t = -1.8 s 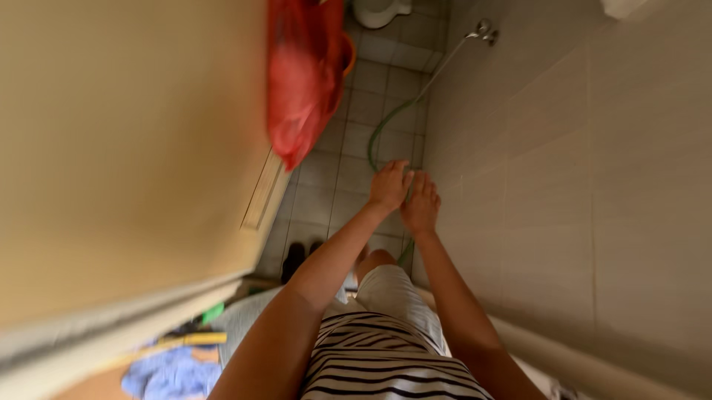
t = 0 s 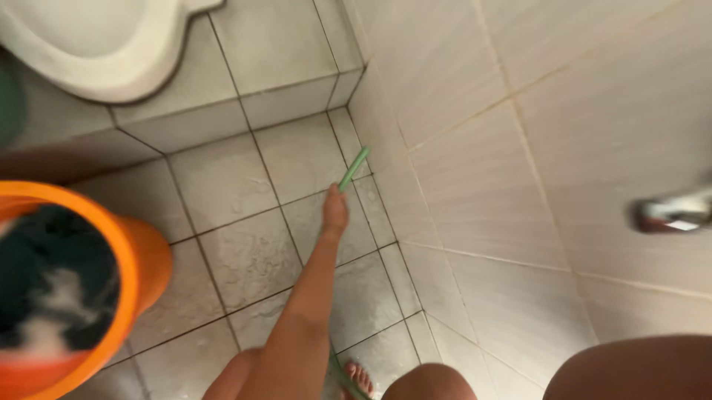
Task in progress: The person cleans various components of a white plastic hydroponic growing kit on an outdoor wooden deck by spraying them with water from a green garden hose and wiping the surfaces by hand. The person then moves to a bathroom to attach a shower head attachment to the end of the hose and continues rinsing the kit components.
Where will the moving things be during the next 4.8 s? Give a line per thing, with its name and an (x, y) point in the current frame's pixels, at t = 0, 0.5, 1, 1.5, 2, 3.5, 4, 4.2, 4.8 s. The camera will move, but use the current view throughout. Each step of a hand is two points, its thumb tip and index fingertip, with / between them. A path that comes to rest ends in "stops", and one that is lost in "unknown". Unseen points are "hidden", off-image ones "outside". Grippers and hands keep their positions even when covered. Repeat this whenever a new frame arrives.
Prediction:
green garden hose: (347, 178) (462, 208) (482, 233) (481, 247) (505, 263) (489, 264) (489, 262) (465, 251) (519, 205)
left hand: (345, 192)/(341, 186) (458, 202)/(450, 197) (481, 220)/(469, 216) (483, 234)/(471, 217) (503, 247)/(485, 235) (489, 251)/(466, 268) (484, 249)/(462, 264) (473, 241)/(450, 250) (547, 211)/(489, 214)

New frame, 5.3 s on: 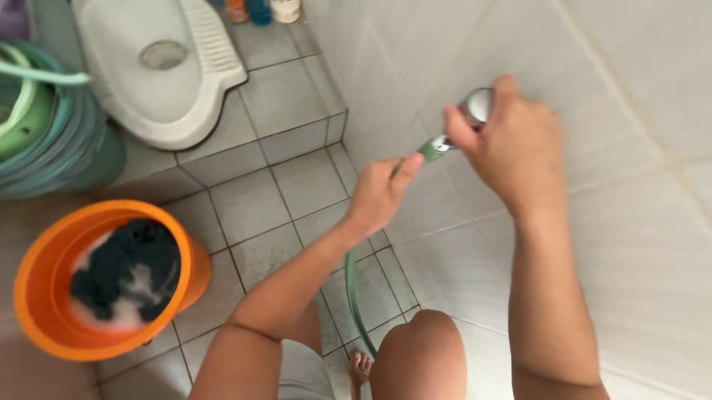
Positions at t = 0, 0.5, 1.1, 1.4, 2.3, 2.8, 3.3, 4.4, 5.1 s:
green garden hose: (350, 272) (351, 259) (361, 359) outside stops
chrome tap knob: (481, 106) (473, 114) (504, 123) (504, 123) hidden hidden hidden hidden hidden
left hand: (418, 157)/(400, 190) (415, 158)/(405, 189) (420, 171)/(410, 157) (407, 280)/(372, 250) outside unknown
right hand: (447, 108)/(493, 112) (440, 136)/(480, 114) (460, 256)/(504, 212) outside outside unknown

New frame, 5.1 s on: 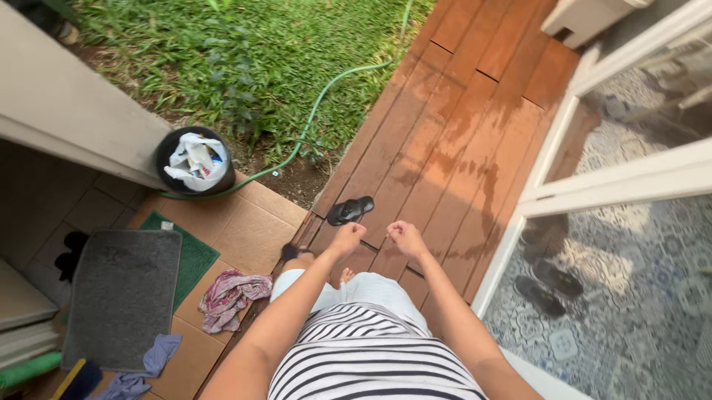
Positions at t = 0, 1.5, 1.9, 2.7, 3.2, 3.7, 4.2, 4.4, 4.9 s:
green garden hose: (316, 109) (316, 109) (316, 109) (316, 109) (316, 109) (316, 109) (410, 3) outside outside
left hand: (364, 228)/(363, 230) (391, 138)/(389, 143) (430, 95)/(425, 101) outside outside outside outside outside outside
right hand: (388, 230)/(387, 230) (428, 171)/(423, 178) (487, 109)/(480, 108) (541, 11)/(535, 14) outside outside outside outside outside

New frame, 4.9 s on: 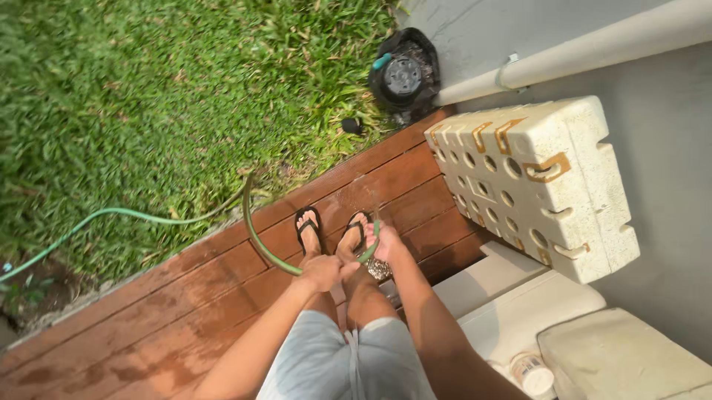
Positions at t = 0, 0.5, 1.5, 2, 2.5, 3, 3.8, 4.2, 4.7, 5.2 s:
green garden hose: (250, 228) (228, 327) (234, 318) (226, 333) (237, 348) (216, 361) (177, 332) (164, 333) outside outside
left hand: (358, 265)/(338, 272) (340, 328)/(353, 346) (301, 336)/(321, 339) (327, 365)/(329, 363) (323, 367)/(332, 366) (249, 345)/(258, 337) (205, 282)/(214, 274) (214, 378)/(217, 367) outside outside
right hand: (375, 219)/(370, 224) (307, 271)/(311, 285) (261, 283)/(275, 290) (246, 299)/(260, 301) (253, 325)/(270, 325) (200, 347)/(221, 342) (202, 323)/(222, 318) (261, 286)/(260, 300) (258, 374)/(250, 385) outside/(193, 396)

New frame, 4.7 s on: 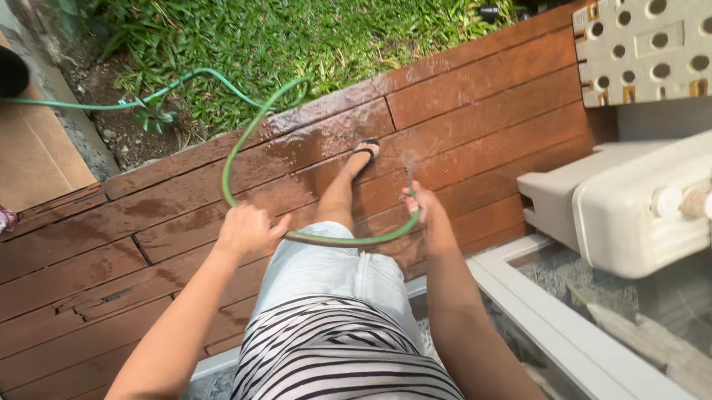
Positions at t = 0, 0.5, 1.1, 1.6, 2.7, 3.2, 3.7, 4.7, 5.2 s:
green garden hose: (227, 172) (158, 246) (171, 299) (179, 304) (246, 288) (248, 271) (272, 265) (338, 253) (340, 239)
left hand: (289, 220)/(260, 232) (221, 364)/(208, 369) outside outside outside (311, 399)/(281, 383) (334, 394)/(310, 379) (402, 353)/(388, 346) (422, 339)/(403, 332)
right hand: (415, 179)/(403, 190) (354, 188)/(351, 188) (304, 225)/(303, 242) (345, 270)/(345, 292) (393, 294)/(392, 307) (405, 298)/(398, 313) (418, 308)/(415, 312) (417, 302)/(417, 303) (450, 292)/(439, 296)

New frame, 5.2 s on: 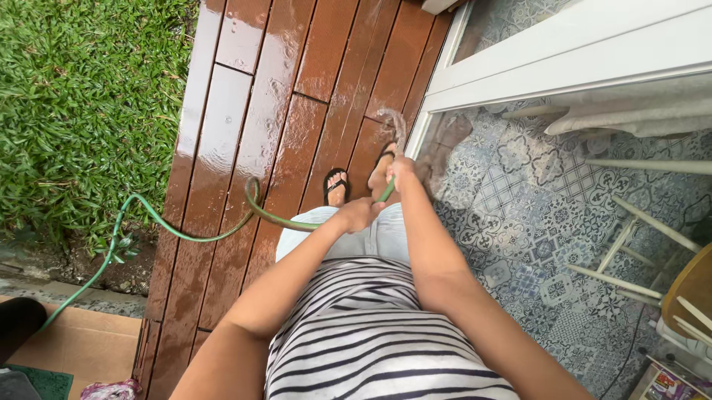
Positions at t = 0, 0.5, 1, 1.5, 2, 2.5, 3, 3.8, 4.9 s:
green garden hose: (250, 200) (270, 187) (269, 197) (279, 226) (253, 241) (164, 297) outside outside outside
left hand: (383, 204)/(372, 214) (404, 196)/(395, 203) (407, 193)/(397, 201) (337, 154)/(349, 159) (279, 178)/(283, 186) (175, 296)/(167, 319) outside outside outside
right hand: (399, 146)/(392, 159) (420, 143)/(412, 148) (410, 137)/(408, 139) (319, 153)/(334, 165) (291, 161)/(300, 173) (278, 229)/(280, 238) (238, 303)/(236, 306) (224, 320)/(230, 323) (162, 324)/(164, 333)

